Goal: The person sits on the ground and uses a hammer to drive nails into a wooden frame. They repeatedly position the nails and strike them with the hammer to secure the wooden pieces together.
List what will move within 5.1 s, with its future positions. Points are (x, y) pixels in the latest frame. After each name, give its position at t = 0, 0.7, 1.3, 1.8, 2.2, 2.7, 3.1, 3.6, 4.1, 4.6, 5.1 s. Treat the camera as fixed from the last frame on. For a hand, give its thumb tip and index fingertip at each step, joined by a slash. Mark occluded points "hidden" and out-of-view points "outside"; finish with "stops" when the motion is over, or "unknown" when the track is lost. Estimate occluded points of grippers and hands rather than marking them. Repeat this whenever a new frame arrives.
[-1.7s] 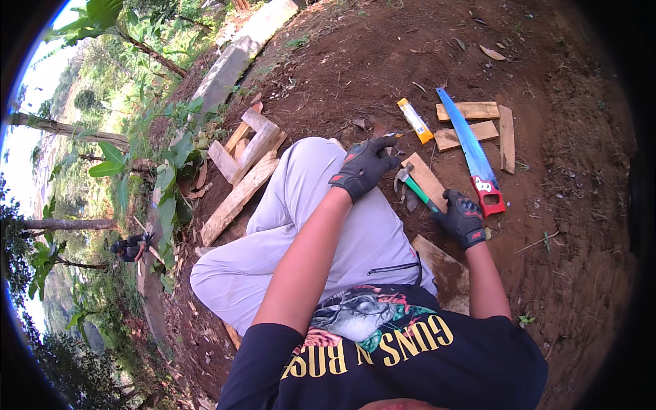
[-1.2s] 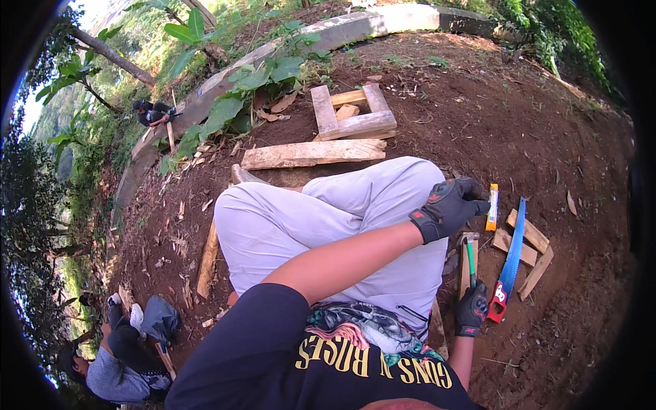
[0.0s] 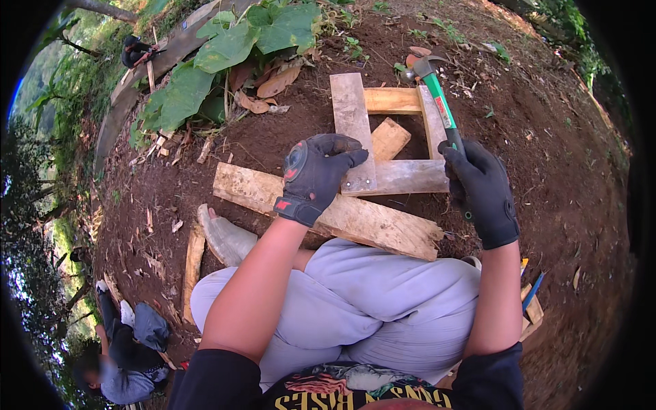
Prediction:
claw hammer with green and black handle: (444, 113) (444, 113) (443, 116) (446, 116) (450, 118) (446, 117) (446, 116) (438, 141) (390, 228) (387, 235) (397, 224)
small metal nail: hidden hidden hidden hidden hidden (359, 153) (359, 151) (367, 157) (373, 150) stops
left hand: (363, 156)/(357, 149) (364, 159)/(357, 153) (365, 159)/(357, 154) (371, 161)/(362, 155) (369, 158)/(365, 151) (368, 160)/(365, 149) (368, 159)/(364, 148) (374, 165)/(369, 153) (382, 157)/(373, 145) stops
right hand: (448, 150)/(450, 169) (450, 155)/(448, 165) (450, 156)/(449, 169) (452, 153)/(451, 169) (455, 153)/(452, 165) (453, 153)/(451, 164) (453, 153)/(452, 167) (462, 170)/(454, 173) (419, 253)/(429, 224) (414, 253)/(425, 222) (419, 241)/(430, 217)

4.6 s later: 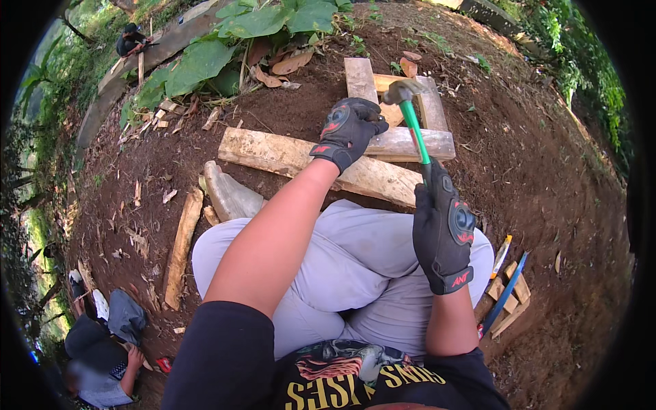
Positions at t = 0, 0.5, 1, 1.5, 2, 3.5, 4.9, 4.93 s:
claw hammer with green and black handle: (418, 140) (421, 136) (397, 89) (394, 84) (394, 86) (401, 86) (377, 93) (377, 91)
long pale wooden plank: (322, 166) (322, 166) (322, 166) (328, 166) (314, 158) (309, 148) stops
left hand: (383, 127)/(373, 119) (383, 128)/(374, 119) (361, 153)/(352, 114) (322, 192)/(317, 140) (319, 184)/(309, 133) (354, 174)/(326, 135) (360, 179)/(346, 139) (360, 178)/(346, 138)
right hand: (424, 191)/(431, 164) (427, 181)/(434, 163) (400, 118)/(409, 118) (395, 115)/(403, 119) (394, 114)/(399, 113) (395, 111)/(403, 114) (377, 123)/(384, 123) (377, 123)/(384, 123)

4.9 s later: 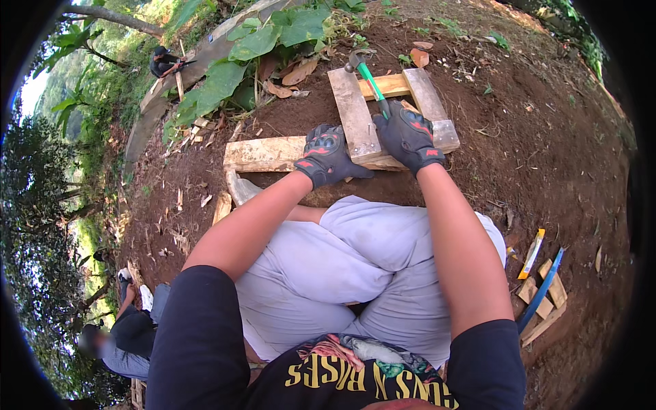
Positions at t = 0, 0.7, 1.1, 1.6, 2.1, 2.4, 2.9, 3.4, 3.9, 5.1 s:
claw hammer with green and black handle: (373, 87) (381, 86) (399, 144) (399, 128) (421, 108) (400, 122) (440, 93) (412, 115) (389, 141) (391, 147)
left hand: (368, 175)/(355, 137) (377, 138)/(373, 120) (377, 135)/(372, 125) (377, 134)/(370, 128) (379, 135)/(373, 126) (380, 131)/(376, 123) (381, 136)/(377, 123) (384, 136)/(378, 127) (354, 103)/(344, 91) (373, 109)/(341, 108)
right hand: (377, 119)/(387, 117) (380, 114)/(393, 114) (405, 180)/(419, 179) (407, 180)/(416, 173) (410, 176)/(414, 166) (408, 177)/(418, 172) (416, 161)/(424, 148) (410, 173)/(420, 170) (410, 190)/(415, 173) (413, 193)/(417, 168)

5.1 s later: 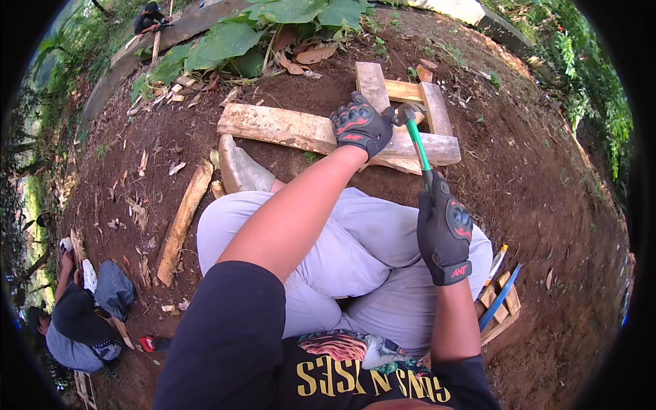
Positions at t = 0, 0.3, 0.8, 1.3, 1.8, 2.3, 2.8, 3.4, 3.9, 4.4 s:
claw hammer with green and black handle: (420, 150) (458, 134) (419, 151) (462, 120) (502, 115) (478, 147) (419, 162) (465, 112) (442, 113) (415, 138)
left hand: (389, 110)/(356, 100) (371, 96)/(355, 106) (367, 92)/(361, 107) (364, 90)/(361, 104) (363, 93)/(360, 107) (364, 91)/(360, 105) (367, 92)/(362, 107) (364, 91)/(358, 104) (368, 97)/(347, 91) (371, 89)/(354, 96)
right hand: (433, 195)/(439, 174) (443, 193)/(449, 170) (432, 190)/(439, 180) (453, 181)/(457, 172) (451, 176)/(458, 169) (440, 197)/(447, 193) (426, 198)/(432, 199) (459, 153)/(454, 166) (438, 141)/(436, 152) (423, 173)/(431, 159)

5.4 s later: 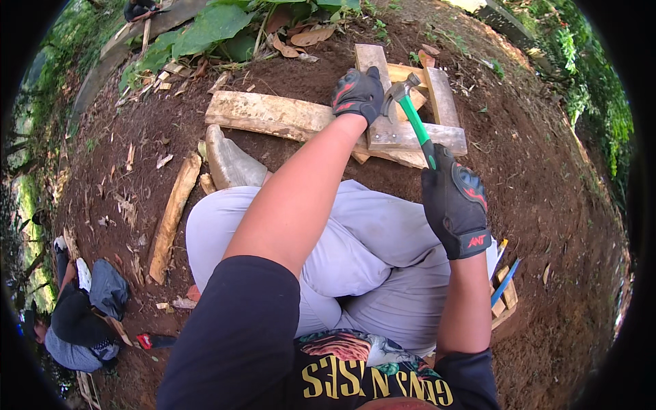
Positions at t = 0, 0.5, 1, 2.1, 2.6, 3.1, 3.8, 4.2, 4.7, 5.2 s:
claw hammer with green and black handle: (418, 127) (421, 131) (423, 124) (413, 129) (418, 136) (421, 133) (422, 109) (422, 117) (424, 128) (426, 139)
left hand: (375, 70)/(359, 81) (380, 71)/(365, 85) (383, 70)/(365, 85) (391, 68)/(370, 77) (392, 68)/(373, 78) (384, 61)/(364, 72) (374, 57)/(354, 69) stops
right hand: (432, 175)/(437, 152) (435, 180)/(441, 159) (440, 177)/(442, 152) (404, 121)/(412, 122) (407, 130)/(415, 135) (407, 126)/(414, 129) (411, 112)/(418, 113) (415, 120)/(425, 120) (418, 129)/(424, 127) (417, 137)/(421, 135)

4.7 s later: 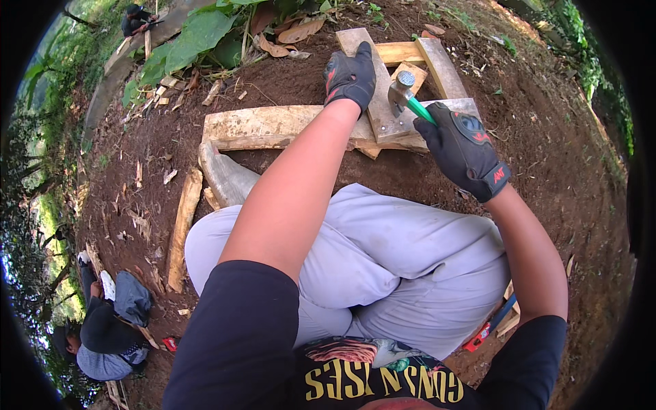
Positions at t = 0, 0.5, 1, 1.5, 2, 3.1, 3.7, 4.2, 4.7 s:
claw hammer with green and black handle: (430, 122) (434, 133) (438, 119) (438, 123) (438, 126) (468, 105) (420, 144) (462, 116) (457, 99)
left hand: (368, 44)/(351, 59) (366, 45)/(354, 60) (370, 43)/(354, 59) (371, 43)/(357, 60) (372, 44)/(356, 58) (376, 74)/(355, 86) (370, 70)/(365, 87) stops
right hand: (423, 124)/(430, 120) (423, 132)/(429, 128) (429, 123)/(437, 118) (433, 128)/(441, 123) (435, 137)/(440, 130) (458, 177)/(472, 143) (446, 189)/(451, 164) (467, 176)/(472, 164) (455, 180)/(465, 154)

